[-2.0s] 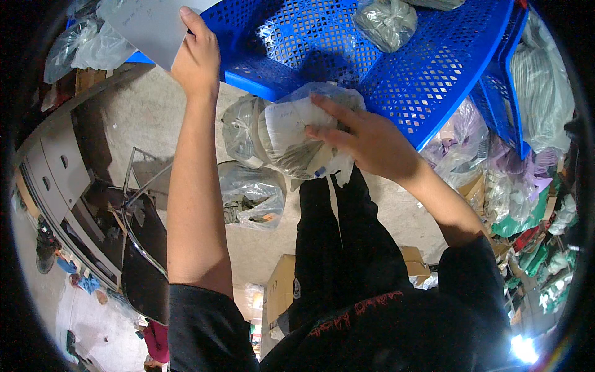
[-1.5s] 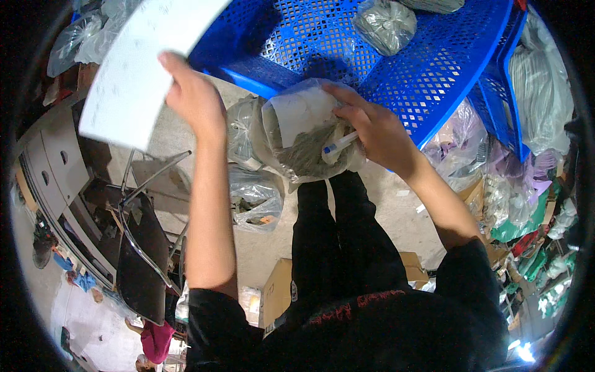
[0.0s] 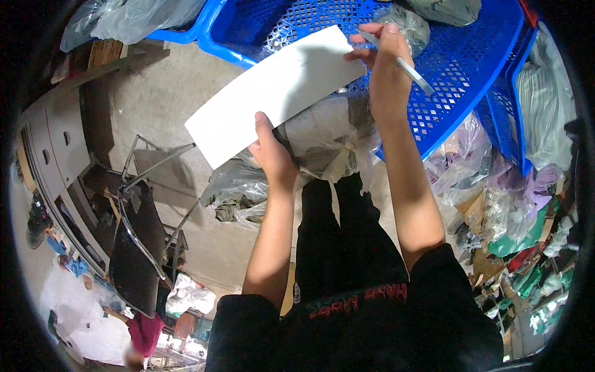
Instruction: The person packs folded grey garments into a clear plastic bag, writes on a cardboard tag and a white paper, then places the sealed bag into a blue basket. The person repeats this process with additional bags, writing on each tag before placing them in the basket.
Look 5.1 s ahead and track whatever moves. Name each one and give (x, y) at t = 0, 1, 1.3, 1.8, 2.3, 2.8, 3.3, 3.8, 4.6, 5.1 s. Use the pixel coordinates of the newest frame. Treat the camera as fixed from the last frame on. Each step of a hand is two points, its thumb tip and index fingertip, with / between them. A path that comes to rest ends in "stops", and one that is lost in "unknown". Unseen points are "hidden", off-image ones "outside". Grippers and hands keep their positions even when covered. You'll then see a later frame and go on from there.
long white paper card: (270, 93) (233, 112) (232, 112) (234, 110) (233, 110) (234, 110) (219, 99) outside (191, 50) (240, 45)
white pen with blue end: (400, 63) (331, 79) (328, 79) (330, 78) (334, 76) (329, 77) (381, 127) (378, 62) (379, 58) (380, 57)
small clear bag of grey garments with white label: (327, 135) (327, 135) (327, 135) (327, 135) (327, 135) (327, 135) (337, 131) (328, 50) (332, 44) (332, 44)
clear bag of grey garments with brown cardboard tag: (406, 28) (406, 28) (406, 28) (406, 28) (406, 28) (406, 28) (406, 28) (406, 28) (401, 30) (376, 52)
left hand: (255, 113)/(263, 102) (269, 108)/(273, 100) (269, 108)/(272, 98) (269, 107)/(276, 100) (269, 108)/(277, 100) (269, 107)/(275, 99) (268, 92)/(272, 91) (245, 3)/(238, 7) (237, 51)/(239, 42) (243, 49)/(241, 46)
right hand: (389, 28)/(362, 30) (297, 50)/(296, 69) (295, 51)/(295, 68) (298, 51)/(296, 67) (302, 47)/(300, 67) (302, 45)/(301, 66) (352, 107)/(368, 87) (367, 50)/(367, 51) (400, 43)/(401, 33) (389, 65)/(392, 62)

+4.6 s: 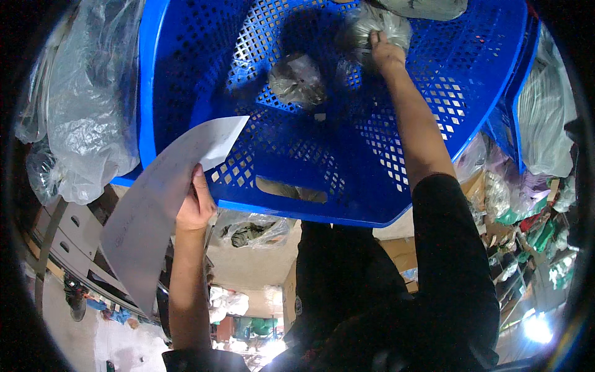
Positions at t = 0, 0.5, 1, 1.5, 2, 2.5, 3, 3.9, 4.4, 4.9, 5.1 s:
long white paper card: (156, 191) (197, 155) (173, 117) (160, 114) (152, 116) (147, 115) (144, 116) (149, 115) (190, 202) (235, 218) (235, 218)
white pen with blue end: (352, 93) (353, 85) (326, 267) (309, 236) (293, 226) (288, 223) (286, 219) (324, 131) (414, 246) (329, 231) (321, 216)
clear bag of grey garments with brown cardboard tag: (374, 33) (347, 89) (361, 180) (364, 167) (349, 158) (342, 152) (337, 147) (342, 98) stops
left hand: (196, 169)/(194, 155) (201, 162)/(198, 152) (199, 150)/(192, 148) (190, 145)/(184, 141) (186, 140)/(178, 138) (186, 137)/(176, 141) (186, 139)/(175, 142) (193, 145)/(186, 146) (231, 202)/(217, 179) (276, 216)/(263, 196) (276, 215)/(267, 195)
right hand: (375, 49)/(374, 35) (364, 96)/(368, 88) (342, 260)/(339, 252) (329, 233)/(331, 231) (314, 222)/(316, 219) (313, 218)/(316, 213) (308, 217)/(311, 212) (337, 145)/(334, 135) (418, 227)/(386, 218) (306, 216)/(299, 216) (293, 195)/(293, 199)

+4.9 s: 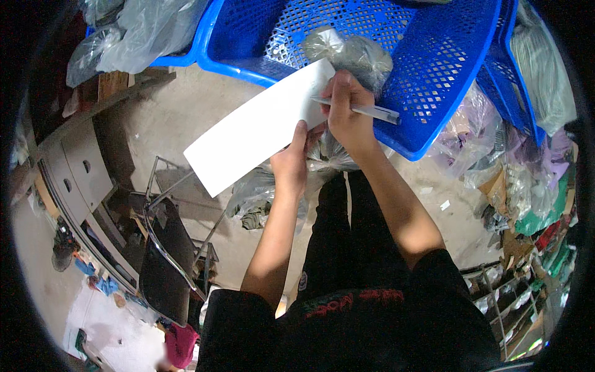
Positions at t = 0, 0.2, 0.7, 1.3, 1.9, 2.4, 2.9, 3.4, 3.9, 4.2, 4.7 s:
long white paper card: (258, 126) (258, 126) (257, 127) (256, 128) (257, 129) (260, 126) (187, 1) outside outside outside outside
white pen with blue end: (358, 109) (349, 110) (344, 111) (345, 107) (348, 103) (363, 100) (439, 102) (423, 105) (417, 103) (417, 40) outside
left hand: (302, 123)/(290, 110) (302, 123)/(295, 109) (302, 122)/(297, 106) (302, 122)/(296, 108) (303, 121)/(294, 106) (299, 122)/(288, 112) outside outside outside outside outside
right hand: (336, 75)/(328, 97) (323, 78)/(322, 90) (318, 77)/(318, 88) (323, 72)/(324, 89) (326, 69)/(322, 82) (337, 74)/(329, 90) (425, 82)/(426, 75) (417, 87)/(421, 89) (412, 88)/(412, 78) (408, 35)/(415, 32) outside

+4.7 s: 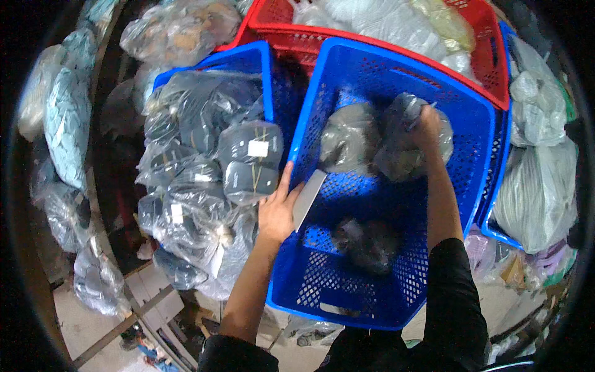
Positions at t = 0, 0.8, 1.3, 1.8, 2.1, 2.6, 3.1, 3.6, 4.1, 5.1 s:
long white paper card: (309, 197) (314, 175) (291, 178) (284, 175) (283, 173) (276, 168) (266, 165) (258, 158) stops
white pen with blue end: (420, 118) (410, 175) (400, 210) (398, 169) (373, 236) (378, 226) (353, 226) (328, 226) (363, 245) (381, 222)
large clear bag of grey garments with white label: (413, 139) (410, 147) (411, 159) (413, 156) (395, 190) (377, 200) (363, 203) (364, 204) (362, 203) (360, 200)
left hand: (295, 204)/(300, 186) (297, 200)/(298, 190) (294, 195)/(289, 188) (293, 192)/(286, 184) (291, 191)/(285, 183) (287, 190)/(280, 180) (282, 185)/(273, 173) (274, 181)/(263, 177) (272, 178)/(261, 170) (274, 179)/(262, 175)
right hand: (413, 122)/(424, 108) (409, 174)/(413, 165) (396, 210)/(406, 196) (394, 171)/(410, 156) (366, 244)/(372, 234) (380, 216)/(391, 206) (332, 218)/(333, 208) (331, 224)/(335, 215) (367, 247)/(367, 238) (379, 221)/(392, 221)

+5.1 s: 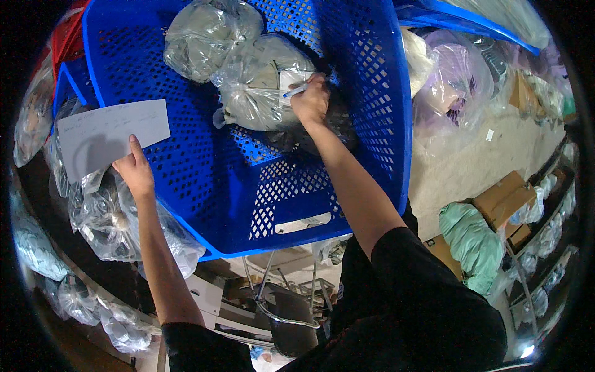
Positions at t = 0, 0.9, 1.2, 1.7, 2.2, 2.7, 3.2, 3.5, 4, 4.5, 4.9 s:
long white paper card: (113, 135) (113, 134) (113, 134) (112, 134) (113, 134) (114, 134) (114, 134) (114, 134) (110, 119) (270, 218) (349, 205)
white pen with blue end: (297, 89) (314, 90) (321, 87) (334, 92) (317, 94) (300, 116) (316, 114) (314, 117) (330, 138) (372, 186) (454, 206)
left hand: (134, 138)/(134, 142) (133, 137)/(138, 158) (133, 136)/(137, 151) (132, 138)/(130, 139) (132, 138)/(131, 139) (131, 137)/(132, 140) (131, 137)/(135, 147) (133, 137)/(137, 153) (135, 128)/(132, 134) (287, 223)/(288, 201) (304, 235)/(303, 221)
right hand: (295, 89)/(312, 80) (301, 92)/(322, 83) (307, 95)/(324, 85) (306, 92)/(316, 90) (306, 95)/(318, 88) (300, 108)/(300, 98) (313, 112)/(311, 102) (316, 117)/(312, 108) (317, 125)/(325, 117) (348, 173)/(360, 172) (458, 174)/(448, 165)

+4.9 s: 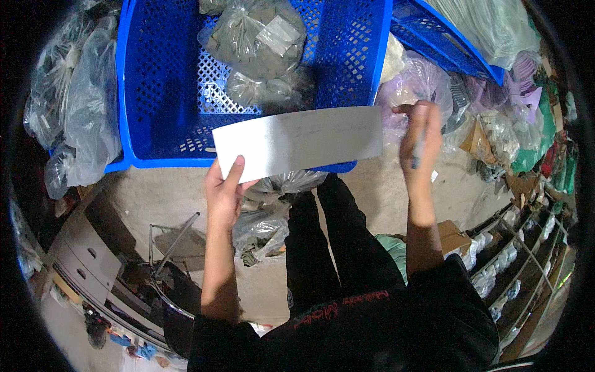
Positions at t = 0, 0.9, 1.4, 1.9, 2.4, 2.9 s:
long white paper card: (299, 139) (314, 149) stops
white pen with blue end: (418, 147) (339, 176) (342, 174) stops
left hand: (238, 158)/(241, 148) (271, 160)/(270, 156) stops
right hand: (424, 105)/(413, 106) (319, 143)/(318, 150) (322, 141)/(320, 147) (323, 140)/(321, 147) (325, 138)/(323, 145) (328, 137)/(324, 145)

